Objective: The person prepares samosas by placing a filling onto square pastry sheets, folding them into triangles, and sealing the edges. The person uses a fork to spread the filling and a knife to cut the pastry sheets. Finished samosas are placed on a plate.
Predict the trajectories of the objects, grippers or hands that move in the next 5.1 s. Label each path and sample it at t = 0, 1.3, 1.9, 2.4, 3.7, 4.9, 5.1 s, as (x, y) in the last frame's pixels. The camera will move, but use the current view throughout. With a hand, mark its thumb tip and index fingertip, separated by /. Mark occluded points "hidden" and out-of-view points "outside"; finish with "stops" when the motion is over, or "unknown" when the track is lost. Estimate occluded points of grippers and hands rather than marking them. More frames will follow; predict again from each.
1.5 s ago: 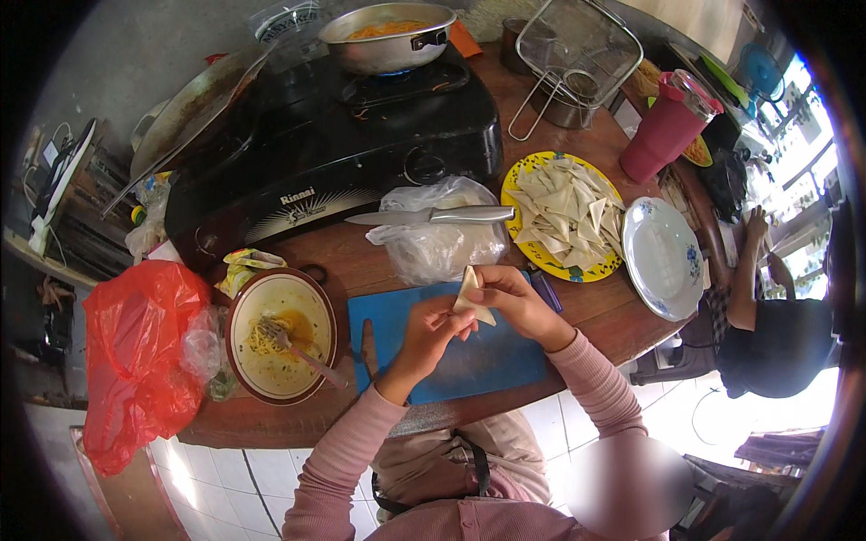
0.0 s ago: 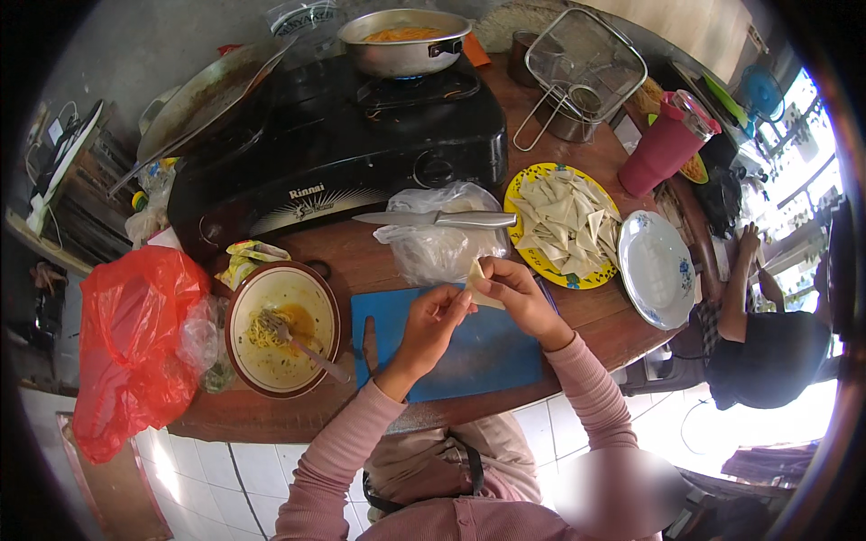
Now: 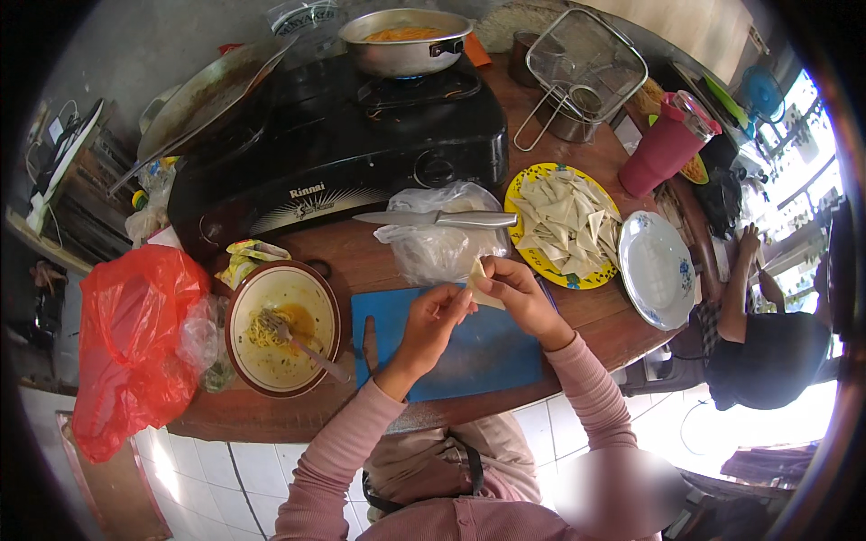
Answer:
folded triangular samosa: (482, 285) (474, 297) (471, 303) (463, 285) (462, 279) (469, 297) (470, 297)
left hand: (466, 291)/(474, 307) (463, 284)/(461, 294) (460, 284)/(460, 294) (443, 273)/(448, 275) (477, 297)/(481, 289) (477, 303)/(481, 290) (476, 304)/(481, 292)
right hand: (478, 282)/(479, 290) (474, 299)/(485, 301) (473, 305)/(481, 311) (470, 298)/(467, 297) (485, 271)/(488, 280) (474, 309)/(466, 290) (475, 309)/(467, 291)

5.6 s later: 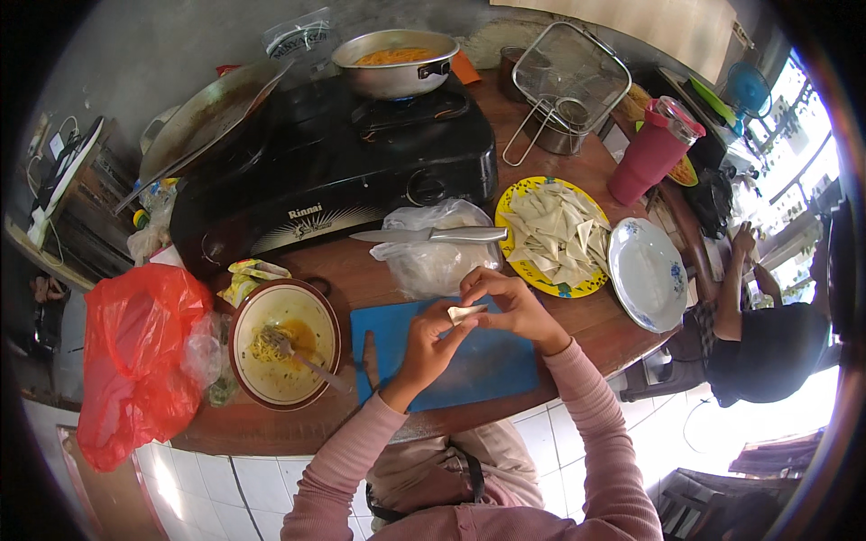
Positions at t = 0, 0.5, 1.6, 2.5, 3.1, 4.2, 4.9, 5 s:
folded triangular samosa: (464, 314) (524, 262) hidden hidden hidden hidden hidden hidden
steel kitchen knife: (430, 235) (430, 235) (436, 231) (510, 242) (525, 233) (570, 207) (580, 219) (563, 227)
clear plastic bag of pastry sheets: (436, 252) (436, 252) (436, 252) (447, 246) (453, 249) (456, 246) (456, 254) (456, 260)
left hand: (475, 324)/(478, 313) (474, 315)/(478, 308) (435, 296)/(431, 280) (474, 321)/(498, 290) (460, 315)/(465, 303) (457, 269)/(457, 265) (462, 295)/(463, 291) (458, 302)/(455, 297)
right hand: (470, 325)/(462, 308) (516, 276)/(514, 264) (468, 249)/(470, 225) (505, 262)/(519, 244) (513, 234)/(520, 232) (541, 248)/(541, 249) (548, 260)/(548, 255) (542, 266)/(541, 258)

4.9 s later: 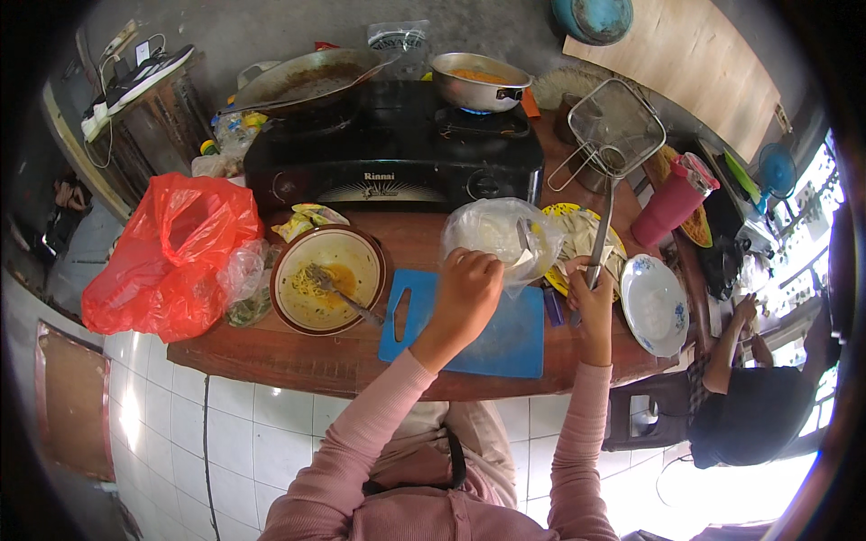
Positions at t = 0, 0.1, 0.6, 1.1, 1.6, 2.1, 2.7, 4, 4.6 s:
steel kitchen knife: (602, 233) (587, 236) (444, 242) (529, 268) (523, 383) (518, 359) (525, 352) (494, 357) (495, 356)
pastry sheet: (511, 254) (512, 254) (458, 319) (492, 312) (494, 336) (496, 333) (497, 331) (498, 316) (498, 316)
left hand: (497, 273)/(499, 268) (495, 271)/(495, 265) (420, 312)/(416, 308) (460, 318)/(459, 310) (482, 365)/(486, 338) (474, 377)/(480, 326) (483, 370)/(482, 322) (480, 353)/(481, 327) (478, 371)/(479, 345)
right hand: (570, 267)/(571, 263) (564, 271)/(564, 265) (438, 261)/(438, 243) (518, 312)/(528, 271) (524, 408)/(529, 370) (525, 387)/(530, 358) (532, 379)/(536, 352) (497, 403)/(506, 363) (496, 401)/(507, 361)

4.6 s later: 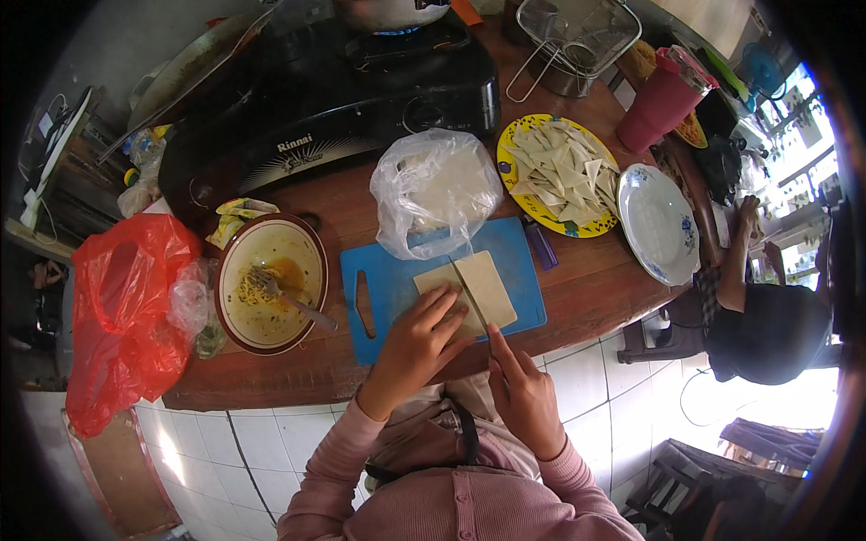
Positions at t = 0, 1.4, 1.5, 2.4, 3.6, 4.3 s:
steel kitchen knife: (482, 321) (479, 318) (479, 317) (483, 327) (491, 331) (506, 331)
cut pastry piece: hidden hidden hidden hidden (448, 303) (441, 288)
left hand: (467, 340)/(462, 310) (466, 328)/(458, 293) (467, 327)/(458, 294) (467, 325)/(454, 287) (466, 341)/(454, 299) (461, 310)/(442, 267)
right hand: (494, 370)/(497, 326) (489, 369)/(491, 325) (489, 367)/(493, 325) (497, 380)/(497, 341) (513, 386)/(512, 351) (522, 379)/(526, 342)

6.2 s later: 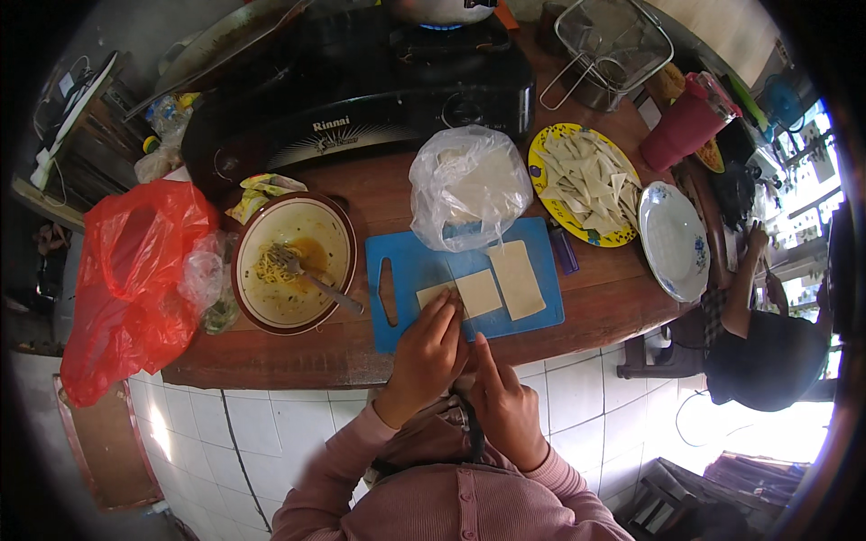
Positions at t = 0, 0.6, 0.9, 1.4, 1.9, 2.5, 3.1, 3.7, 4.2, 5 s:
steel kitchen knife: (471, 331) (464, 304) (479, 336) (494, 356) (539, 341) (544, 337) (553, 332) (559, 331) (543, 329) (512, 321)
cut pastry piece: (436, 299) (436, 299) (436, 299) (443, 305) (449, 309) (470, 286) (463, 276) (450, 261) stops
left hand: (461, 334)/(458, 306) (458, 328)/(459, 298) (456, 330)/(458, 299) (444, 322)/(447, 281) (447, 316)/(453, 275) (471, 287)/(460, 266) (463, 289)/(463, 265) (518, 248)/(525, 228) (479, 275)/(473, 272) (492, 318)/(493, 289)
right hand: (480, 382)/(485, 338) (477, 364)/(481, 318) (489, 395)/(495, 353) (518, 405)/(517, 369) (548, 390)/(552, 355) (555, 383)/(559, 351) (561, 382)/(565, 347) (564, 377)/(570, 346) (549, 378)/(555, 343) (522, 376)/(529, 338)

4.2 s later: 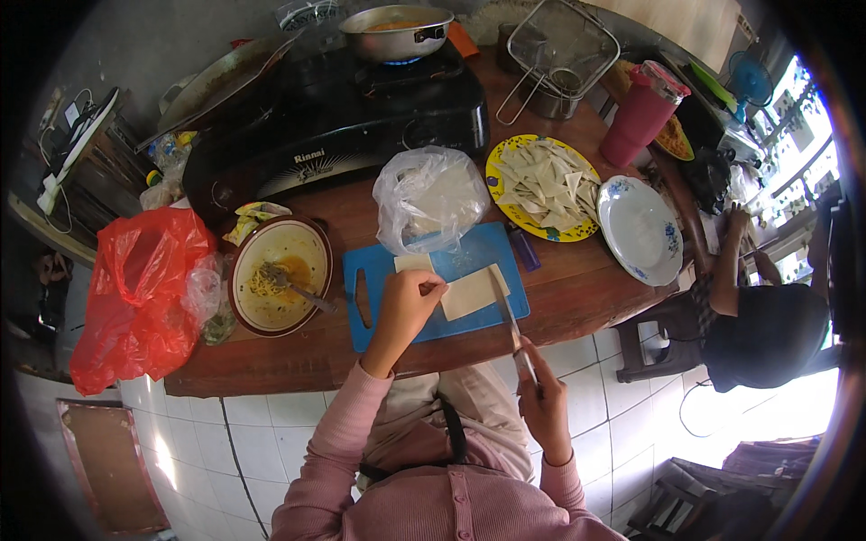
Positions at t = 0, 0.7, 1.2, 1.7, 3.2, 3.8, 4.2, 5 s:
steel kitchen knife: (513, 330) (481, 324) (481, 324) (481, 325) (533, 319) (503, 271) (502, 267) (501, 252)
cut pastry piece: (413, 265) (413, 265) (413, 265) (413, 265) (413, 265) (418, 272) (419, 285) (431, 201)
small pastry square: hidden (441, 299) (441, 299) (441, 299) (446, 307) (427, 279) (424, 285) (434, 200)
left hand: (446, 284)/(442, 282) (463, 322)/(460, 296) (467, 334)/(462, 299) (468, 338)/(460, 303) (445, 318)/(444, 291) (421, 275)/(413, 251) (423, 283)/(410, 267) (422, 186)/(418, 190)
right hand: (524, 377)/(527, 343) (497, 376)/(497, 337) (502, 380)/(498, 341) (503, 381)/(498, 340) (548, 345)/(542, 314) (521, 306)/(512, 279) (521, 309)/(520, 282) (508, 286)/(511, 261)

